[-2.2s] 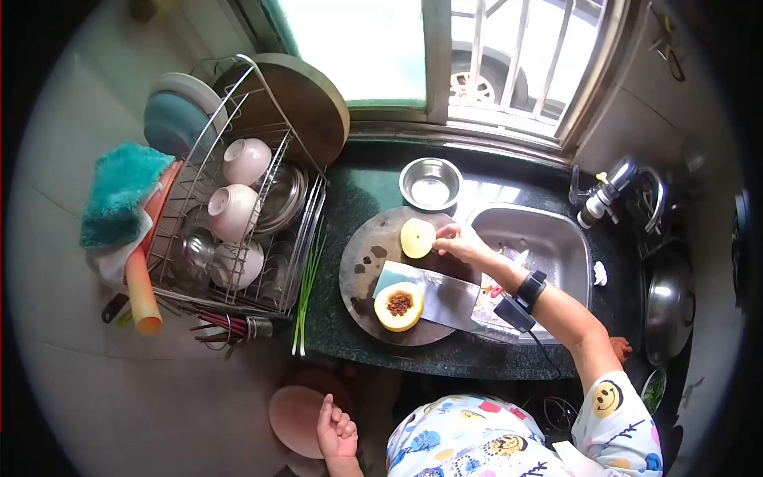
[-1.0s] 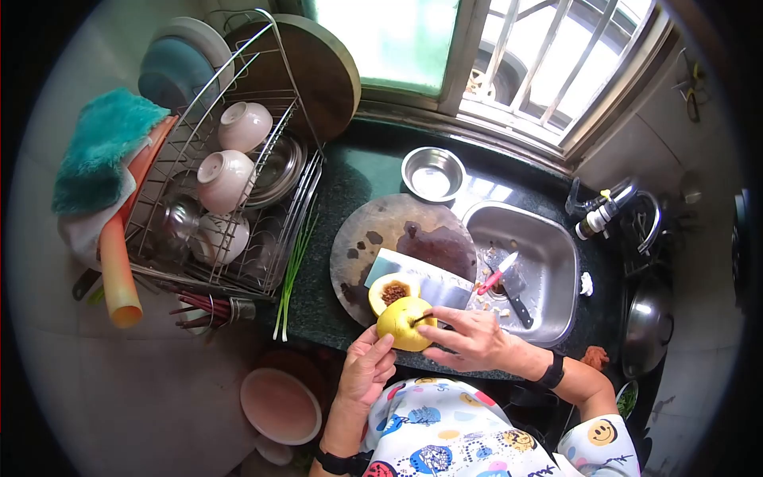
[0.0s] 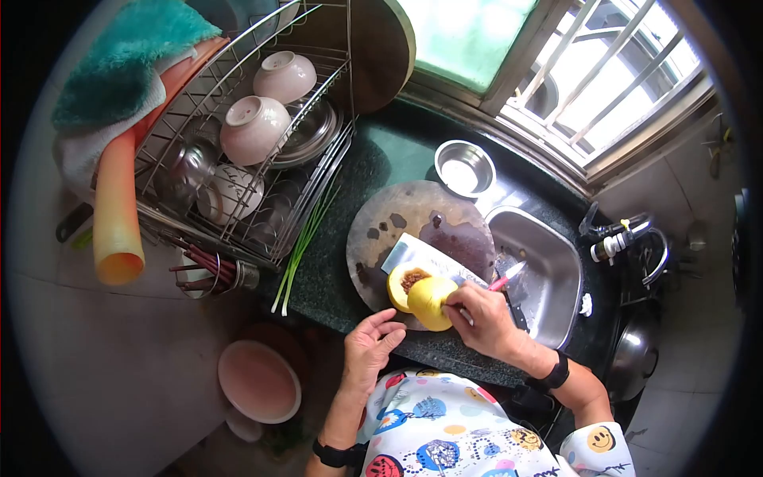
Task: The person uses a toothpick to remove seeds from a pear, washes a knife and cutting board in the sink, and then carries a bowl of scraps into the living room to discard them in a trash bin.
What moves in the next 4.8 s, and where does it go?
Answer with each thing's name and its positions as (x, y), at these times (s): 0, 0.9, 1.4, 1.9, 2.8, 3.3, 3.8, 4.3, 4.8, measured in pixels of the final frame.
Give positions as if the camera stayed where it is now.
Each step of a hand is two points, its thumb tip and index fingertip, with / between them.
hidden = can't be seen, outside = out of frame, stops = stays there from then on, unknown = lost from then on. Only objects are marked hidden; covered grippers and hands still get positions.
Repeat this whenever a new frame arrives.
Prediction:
yellow pear top with stem: (433, 303) (410, 284) (416, 280) (409, 281) (409, 282) (409, 281) (408, 284) (410, 282) (415, 282)
left hand: (405, 331)/(397, 310) (408, 310)/(388, 272) (410, 313)/(390, 272) (409, 313)/(389, 271) (406, 312)/(390, 270) (405, 312)/(389, 272) (407, 311)/(390, 270) stops
right hand: (448, 309)/(453, 304) (424, 284)/(428, 276) (425, 282)/(433, 281) (414, 285)/(426, 285) (426, 283)/(425, 279) (431, 281)/(421, 274) (427, 284)/(414, 274) (427, 293)/(403, 267) (428, 311)/(431, 256)

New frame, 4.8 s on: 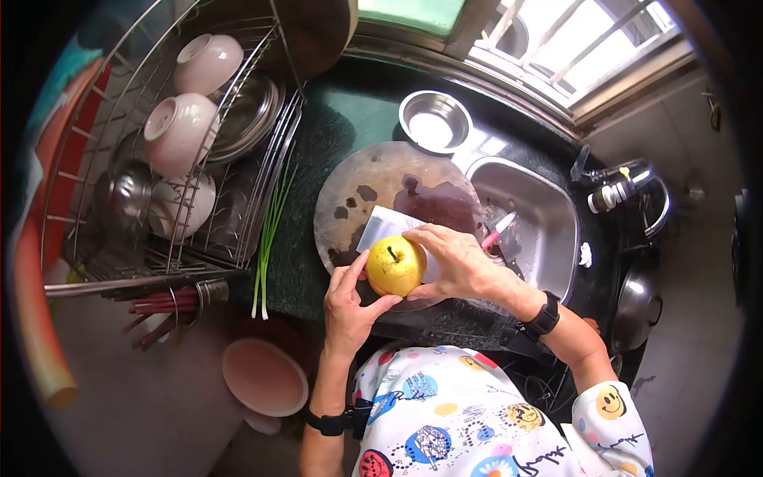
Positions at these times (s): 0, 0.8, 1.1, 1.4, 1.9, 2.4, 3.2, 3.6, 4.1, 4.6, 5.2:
right hand: (414, 297)/(409, 233) (422, 293)/(403, 238) (422, 290)/(401, 236) (423, 292)/(399, 240) (432, 291)/(411, 231) (425, 291)/(418, 234) (425, 291)/(422, 237) (424, 302)/(435, 241) (423, 293)/(429, 243) (423, 294)/(435, 249) (425, 290)/(426, 245)

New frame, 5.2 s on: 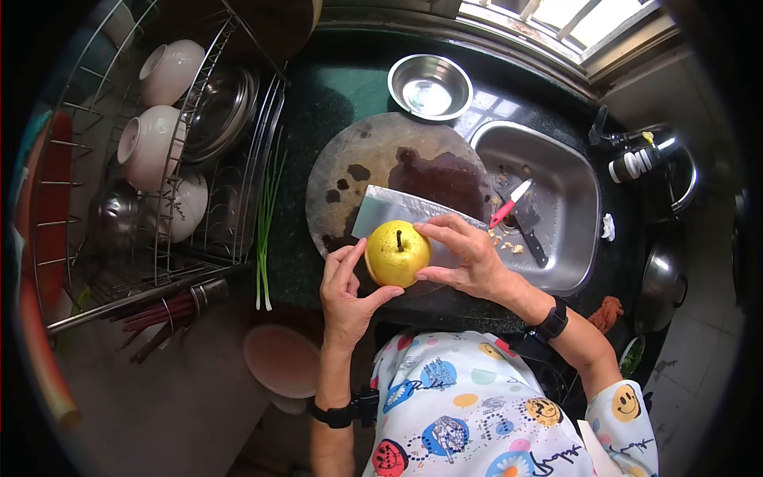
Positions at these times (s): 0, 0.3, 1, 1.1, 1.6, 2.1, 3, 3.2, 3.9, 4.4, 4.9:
left hand: (401, 292)/(364, 240) (397, 295)/(361, 247) (397, 292)/(365, 247) (397, 292)/(367, 247) (397, 294)/(370, 247) (400, 300)/(372, 250) (403, 305)/(373, 253) (405, 300)/(372, 251) (392, 306)/(353, 249) (400, 303)/(372, 234) (395, 298)/(372, 234)
right hand: (422, 278)/(420, 228) (427, 270)/(421, 226) (424, 271)/(410, 227) (426, 274)/(412, 228) (433, 275)/(421, 234) (436, 278)/(427, 239) (435, 274)/(425, 240) (435, 270)/(424, 235) (451, 275)/(446, 223) (413, 294)/(416, 231) (415, 279)/(397, 226)

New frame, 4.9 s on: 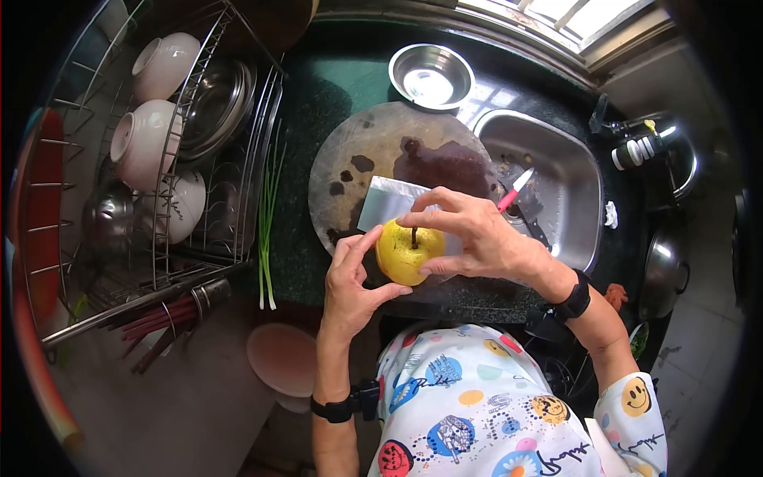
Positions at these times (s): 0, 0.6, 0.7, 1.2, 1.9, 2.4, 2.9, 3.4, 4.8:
yellow pear top with stem: (410, 249) (409, 250) (409, 249) (420, 213) (414, 245) (405, 249) stops
left hand: (406, 291)/(381, 226) (392, 297)/(356, 243) (393, 299)/(359, 250) (393, 302)/(359, 254) (396, 295)/(364, 251) (400, 285)/(375, 246) (402, 286)/(376, 246) (401, 286)/(375, 246) (398, 287)/(381, 235)
right hand: (428, 270)/(408, 216) (420, 250)/(410, 240) (422, 250)/(411, 240) (433, 208)/(426, 199) (427, 244)/(425, 234) (418, 248)/(415, 238) (421, 247)/(414, 239) (419, 247)/(411, 240) (451, 250)/(440, 223)

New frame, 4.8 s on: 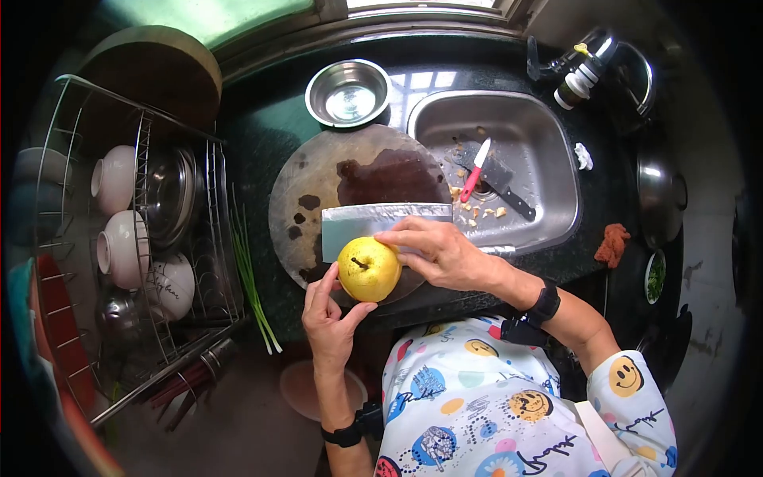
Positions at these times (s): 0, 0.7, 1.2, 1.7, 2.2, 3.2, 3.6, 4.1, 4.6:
left hand: (371, 306)/(337, 265) (372, 305)/(336, 263) (366, 342)/(368, 328) (417, 350)/(419, 354) (418, 362)/(422, 361) (380, 291)/(339, 257) (381, 295)/(342, 255) (380, 297)/(343, 252) (380, 301)/(346, 254)
right hand: (403, 259)/(383, 238) (403, 256)/(383, 240) (447, 249)/(420, 229) (413, 364)/(381, 359) (427, 361)/(423, 356) (422, 281)/(429, 274) (414, 279)/(418, 270) stops

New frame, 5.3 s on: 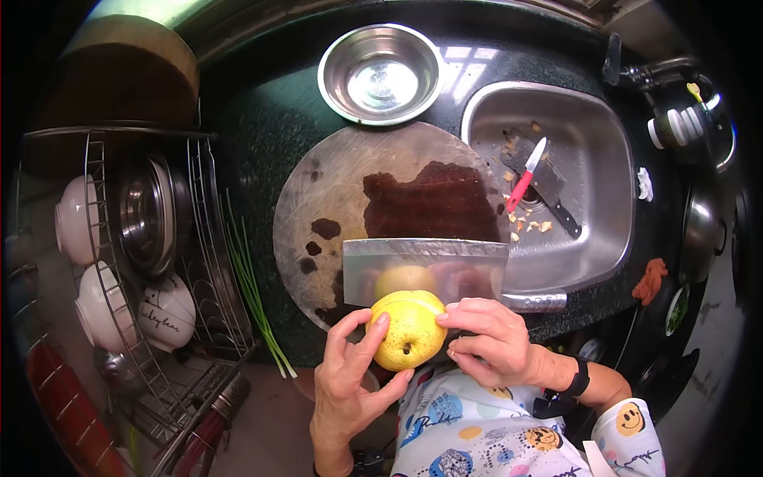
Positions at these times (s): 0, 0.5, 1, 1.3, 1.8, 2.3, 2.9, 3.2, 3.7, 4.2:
yellow pear top with stem: (407, 333) (409, 334) (402, 334) (401, 337) (425, 350) (407, 342) stops
left hand: (405, 372)/(386, 316) (406, 385)/(362, 327) (405, 373)/(372, 342) (401, 370)/(371, 337) (385, 370)/(358, 340) (414, 378)/(368, 335) (410, 372)/(369, 339) (405, 368)/(370, 335) (404, 374)/(370, 339) (421, 384)/(370, 343)
right hand: (458, 351)/(461, 344) (460, 355)/(463, 347) (437, 358)/(434, 354) (434, 356)/(430, 352) (448, 360)/(456, 370) (418, 367)/(424, 370) (439, 362)/(438, 366) (433, 379)/(434, 371) (417, 374)/(421, 372) (474, 315)/(479, 310)

